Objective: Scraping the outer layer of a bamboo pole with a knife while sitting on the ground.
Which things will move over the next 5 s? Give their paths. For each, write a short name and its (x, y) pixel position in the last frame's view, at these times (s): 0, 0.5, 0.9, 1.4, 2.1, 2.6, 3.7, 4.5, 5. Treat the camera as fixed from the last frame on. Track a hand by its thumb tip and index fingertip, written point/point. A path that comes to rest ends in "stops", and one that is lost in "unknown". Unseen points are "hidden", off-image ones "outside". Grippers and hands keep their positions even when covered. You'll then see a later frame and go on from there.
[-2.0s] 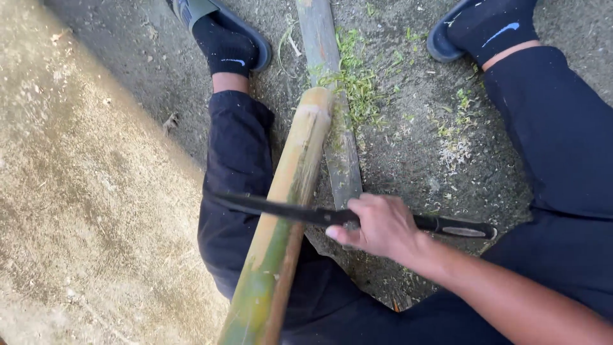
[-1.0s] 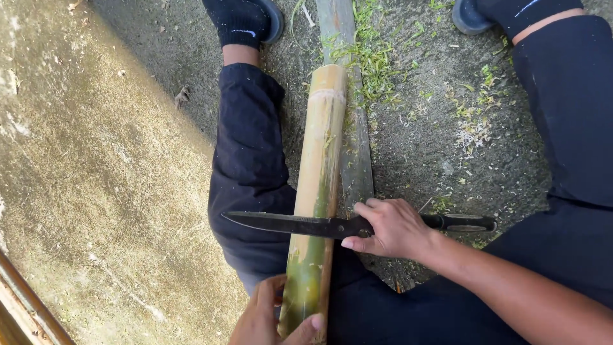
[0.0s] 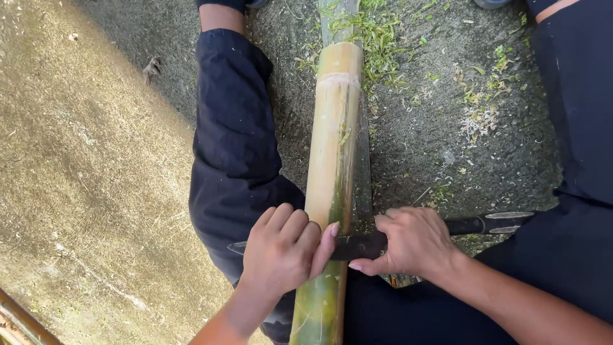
long black knife: (381, 241) (377, 231) (380, 210) (385, 154) (391, 174) (384, 184) (388, 177) (389, 201) (384, 160)
left hand: (332, 224)/(310, 241) (317, 213)/(298, 237) (317, 192)/(299, 216) (329, 125)/(311, 141) (335, 146)/(314, 161) (322, 161)/(302, 180) (329, 146)/(310, 163) (326, 177)/(306, 197) (327, 130)/(309, 149)
right hand: (354, 271)/(393, 233) (346, 262)/(389, 224) (347, 240)/(392, 207) (346, 181)/(395, 165) (351, 201)/(399, 186) (346, 211)/(393, 188) (349, 205)/(397, 189) (347, 229)/(393, 204) (347, 186)/(397, 173)

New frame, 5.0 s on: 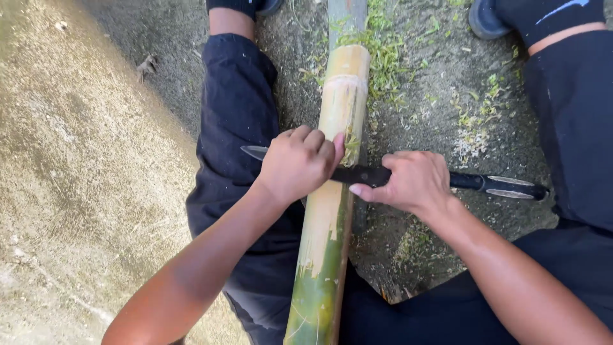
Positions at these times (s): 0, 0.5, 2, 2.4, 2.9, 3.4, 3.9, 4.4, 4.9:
long black knife: (393, 177) (398, 188) (397, 180) (396, 175) (394, 147) (402, 83) (394, 181) (395, 114) (391, 156)
left hand: (340, 146)/(320, 163) (337, 158)/(317, 176) (339, 150)/(322, 167) (338, 143)/(319, 161) (344, 111)/(325, 128) (352, 34)/(334, 52) (332, 150)/(314, 165) (345, 71)/(329, 54) (334, 111)/(311, 85)
right hand: (353, 202)/(400, 190) (353, 213)/(398, 195) (356, 206)/(398, 191) (353, 198)/(397, 182) (355, 169)/(398, 156) (359, 98)/(404, 103) (350, 203)/(395, 187) (355, 136)/(399, 133) (352, 178)/(396, 167)

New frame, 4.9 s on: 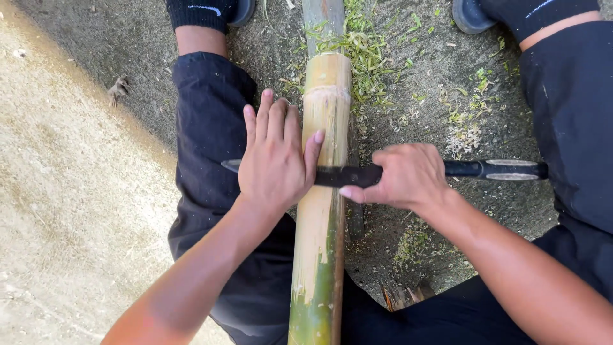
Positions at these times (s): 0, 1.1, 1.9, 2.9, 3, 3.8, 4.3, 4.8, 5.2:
long black knife: (383, 174) (385, 205) (380, 172) (398, 177) (399, 170) (398, 142) (403, 120) (408, 173) (397, 158)
left hand: (319, 134)/(292, 106) (309, 174)/(278, 142) (318, 132)/(286, 100) (327, 137)/(305, 107) (324, 129)/(303, 101) (326, 100)/(301, 72) (334, 81)/(309, 53) (340, 125)/(312, 91) (345, 108)/(311, 72)
right hand: (345, 198)/(390, 181) (336, 236)/(384, 209) (338, 197)/(385, 178) (366, 199)/(405, 183) (367, 193)/(406, 176) (364, 164)/(406, 150) (366, 142)/(411, 138) (372, 194)/(412, 180) (368, 176)/(404, 165)

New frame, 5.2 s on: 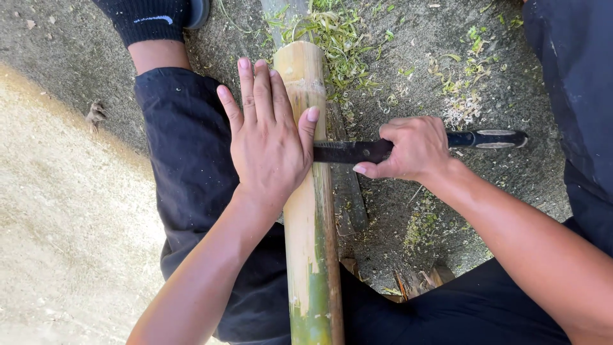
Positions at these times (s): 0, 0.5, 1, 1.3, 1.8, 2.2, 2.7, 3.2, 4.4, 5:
long black knife: (381, 150) (386, 129) (391, 176) (385, 141) (380, 120) (378, 100) (376, 94) (385, 152) (393, 232) (380, 153)
left hand: (311, 108)/(269, 73) (297, 91)/(260, 60) (301, 154)/(256, 117) (296, 111)/(251, 75) (291, 87)/(245, 53) (290, 62)/(244, 27) (291, 55)/(243, 20) (299, 133)/(252, 95) (312, 219)/(261, 179) (296, 131)/(245, 95)
right hand: (356, 172)/(395, 153) (354, 155)/(400, 140) (358, 208)/(402, 176) (352, 170)/(396, 150) (346, 150)/(388, 127) (343, 129)/(385, 110) (342, 123)/(379, 101) (352, 183)/(399, 159) (364, 260)/(404, 222) (349, 183)/(391, 157)

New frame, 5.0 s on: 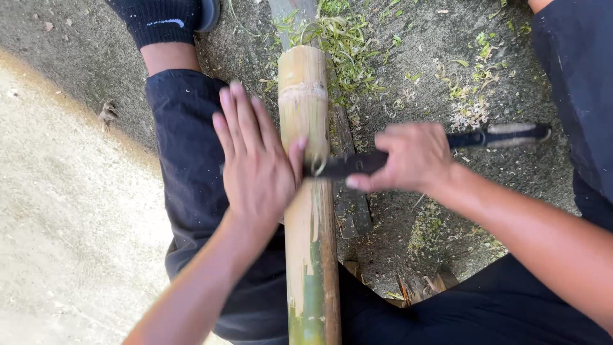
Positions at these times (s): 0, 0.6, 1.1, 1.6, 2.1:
long black knife: (385, 159) (397, 248) (396, 166) (399, 236) (404, 241)
left hand: (302, 135)/(252, 99) (311, 237)/(259, 198) (298, 148)/(249, 112) (306, 225)/(253, 187) (308, 224)/(258, 185)
right hand: (353, 188)/(396, 163) (365, 279)/(401, 236) (354, 204)/(400, 176) (361, 271)/(402, 229) (365, 274)/(404, 232)

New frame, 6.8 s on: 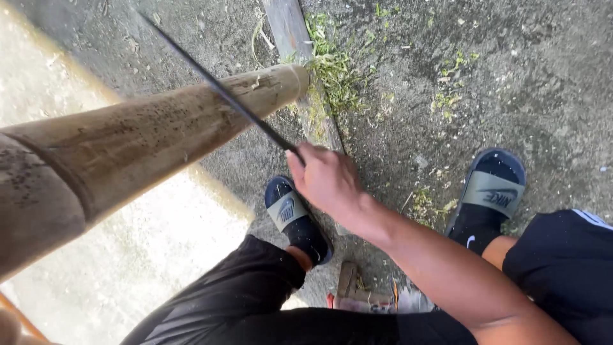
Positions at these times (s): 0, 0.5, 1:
long black knife: (295, 153) (318, 148) (304, 154)
right hand: (289, 159)/(299, 161) (315, 146)/(320, 154) (290, 154)/(301, 154)

